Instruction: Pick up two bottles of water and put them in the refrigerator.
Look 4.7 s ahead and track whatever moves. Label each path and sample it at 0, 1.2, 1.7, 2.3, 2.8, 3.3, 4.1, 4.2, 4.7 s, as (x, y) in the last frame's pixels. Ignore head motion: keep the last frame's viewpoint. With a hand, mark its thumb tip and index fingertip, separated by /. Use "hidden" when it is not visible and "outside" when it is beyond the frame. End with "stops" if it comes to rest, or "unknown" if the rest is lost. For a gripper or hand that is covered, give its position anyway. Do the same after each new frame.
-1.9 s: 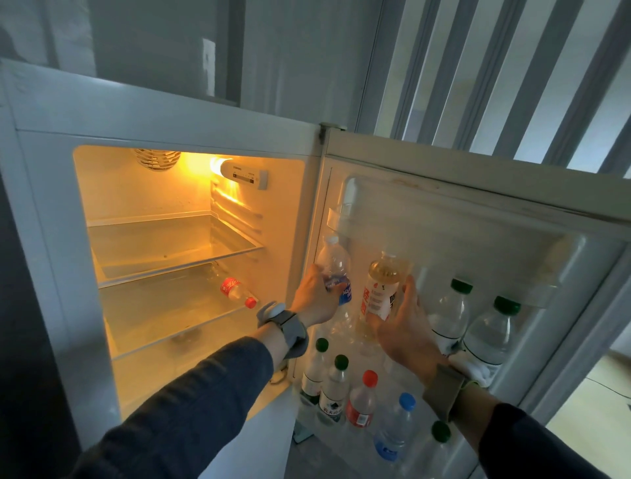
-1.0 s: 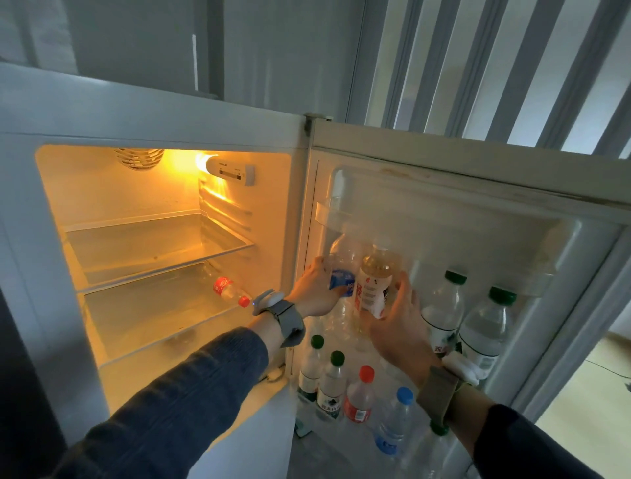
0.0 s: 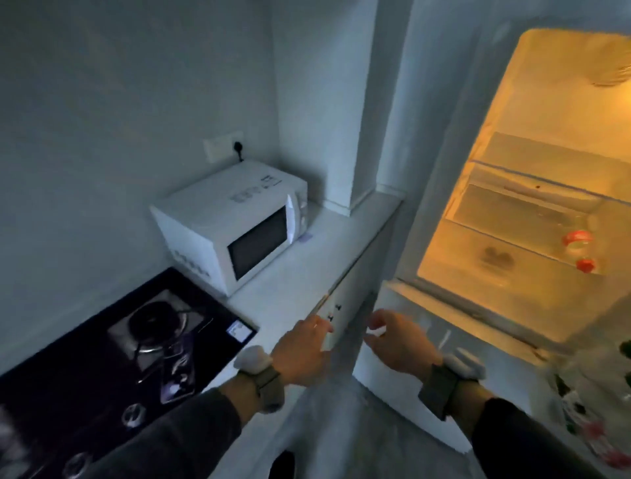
unlabeled ribbed water bottle with blue cap: hidden hidden hidden hidden hidden hidden outside (168, 447) (362, 323)
water bottle with red cap and red label: hidden outside outside outside hidden hidden (219, 433) (284, 398) (420, 354)

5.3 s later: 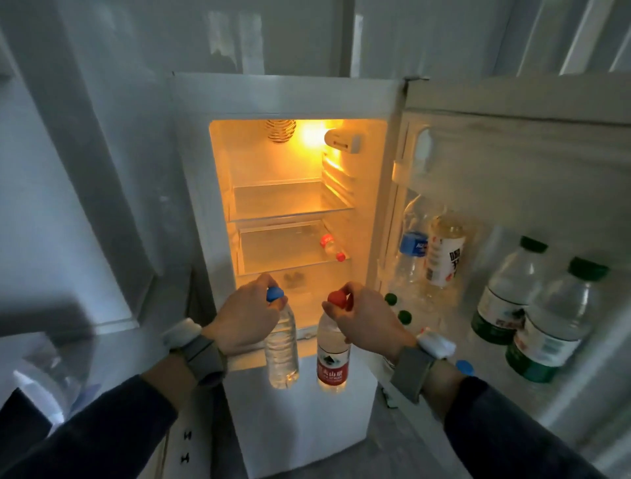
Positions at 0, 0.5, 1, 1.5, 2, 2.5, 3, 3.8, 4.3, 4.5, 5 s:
unlabeled ribbed water bottle with blue cap: (280, 341) (293, 263) (291, 236) (295, 241) (312, 240) (322, 240) stops
water bottle with red cap and red label: (333, 346) (340, 293) (328, 267) (332, 262) (337, 263) (342, 263) (337, 261) (300, 245) (303, 239) stops
left hand: (285, 296)/(279, 291) (278, 240)/(270, 240) (277, 229)/(268, 233) (290, 245)/(279, 251) (323, 255)/(308, 254) (331, 255)/(316, 245) (322, 251)/(312, 255) (311, 242)/(305, 254) (318, 243)/(305, 252) stops
right hand: (322, 300)/(335, 298) (332, 262)/(340, 258) (323, 241)/(333, 236) (327, 238)/(335, 235) (333, 242)/(340, 240) (338, 244)/(345, 243) (336, 240)/(343, 238) (314, 252)/(320, 245) (330, 257)/(329, 264) (332, 259)/(331, 266) (332, 262)/(328, 266)

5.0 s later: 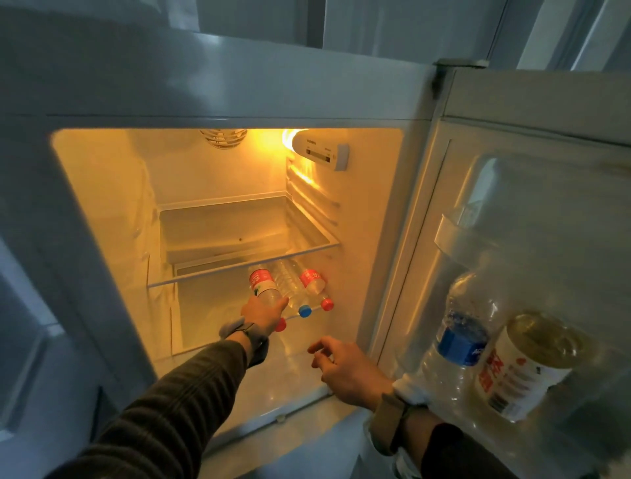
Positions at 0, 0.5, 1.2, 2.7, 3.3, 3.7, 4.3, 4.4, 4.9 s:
left hand: (289, 295)/(275, 309) (259, 385)/(250, 376) unknown
right hand: (316, 349)/(308, 350) (290, 405)/(280, 402) outside unknown

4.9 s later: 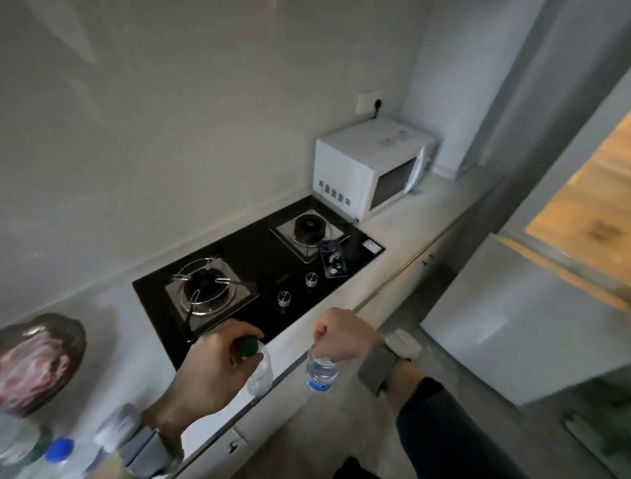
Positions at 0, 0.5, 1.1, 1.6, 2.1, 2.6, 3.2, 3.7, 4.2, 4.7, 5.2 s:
unlabeled clear bottle with green cap: (256, 366) (451, 263) (594, 212) outside outside outside outside outside stops
water bottle with blue cap and blue label: (321, 367) (454, 314) (572, 286) (614, 236) outside outside outside outside outside outside outside
left hand: (262, 358)/(266, 338) (416, 275)/(426, 262) (538, 230)/(547, 223) (585, 193)/(599, 187) outside outside outside (628, 202)/outside outside outside outside
right hand: (322, 346)/(319, 345) (457, 297)/(454, 293) (583, 268)/(582, 264) outside outside outside outside outside outside outside outside

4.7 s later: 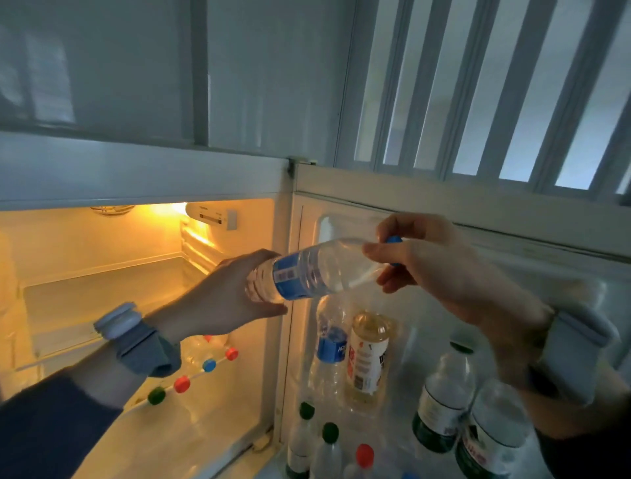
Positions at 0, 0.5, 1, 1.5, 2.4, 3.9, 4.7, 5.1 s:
water bottle with blue cap and blue label: (320, 269) (378, 242) (373, 213) (388, 257) (374, 266) stops
left hand: (290, 313)/(288, 264) (333, 266)/(339, 222) (351, 265)/(342, 236) (342, 265)/(360, 238) (320, 271)/(329, 241) unknown
right hand: (363, 251)/(372, 251) (420, 251)/(440, 237) (398, 166)/(409, 148) (433, 248)/(443, 241) (355, 287)/(347, 276) unknown

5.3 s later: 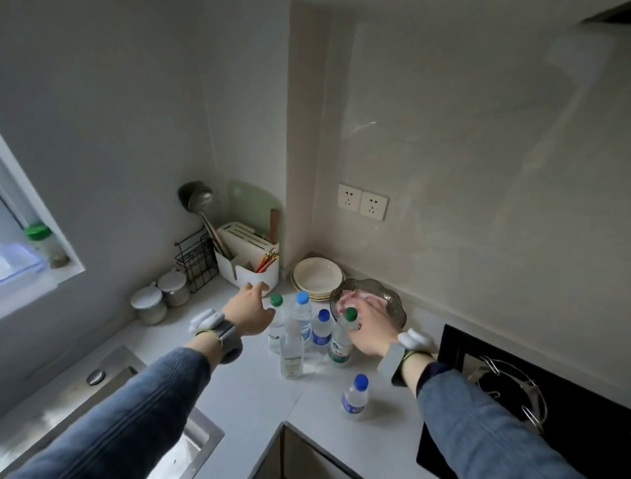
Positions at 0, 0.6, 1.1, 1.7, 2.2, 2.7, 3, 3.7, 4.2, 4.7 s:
green-capped water bottle with pale label: (276, 324) (277, 329) (275, 280) (492, 352) outside hidden hidden hidden hidden hidden
green-capped water bottle with green and white label: (343, 337) (344, 336) (381, 327) (596, 475) outside hidden hidden hidden hidden hidden
left hand: (274, 308)/(268, 288) (284, 301)/(276, 296) (294, 256)/(282, 253) (568, 345)/(547, 327) outside unknown
right hand: (351, 331)/(346, 309) (350, 321)/(353, 306) (390, 310)/(390, 299) outside outside unknown

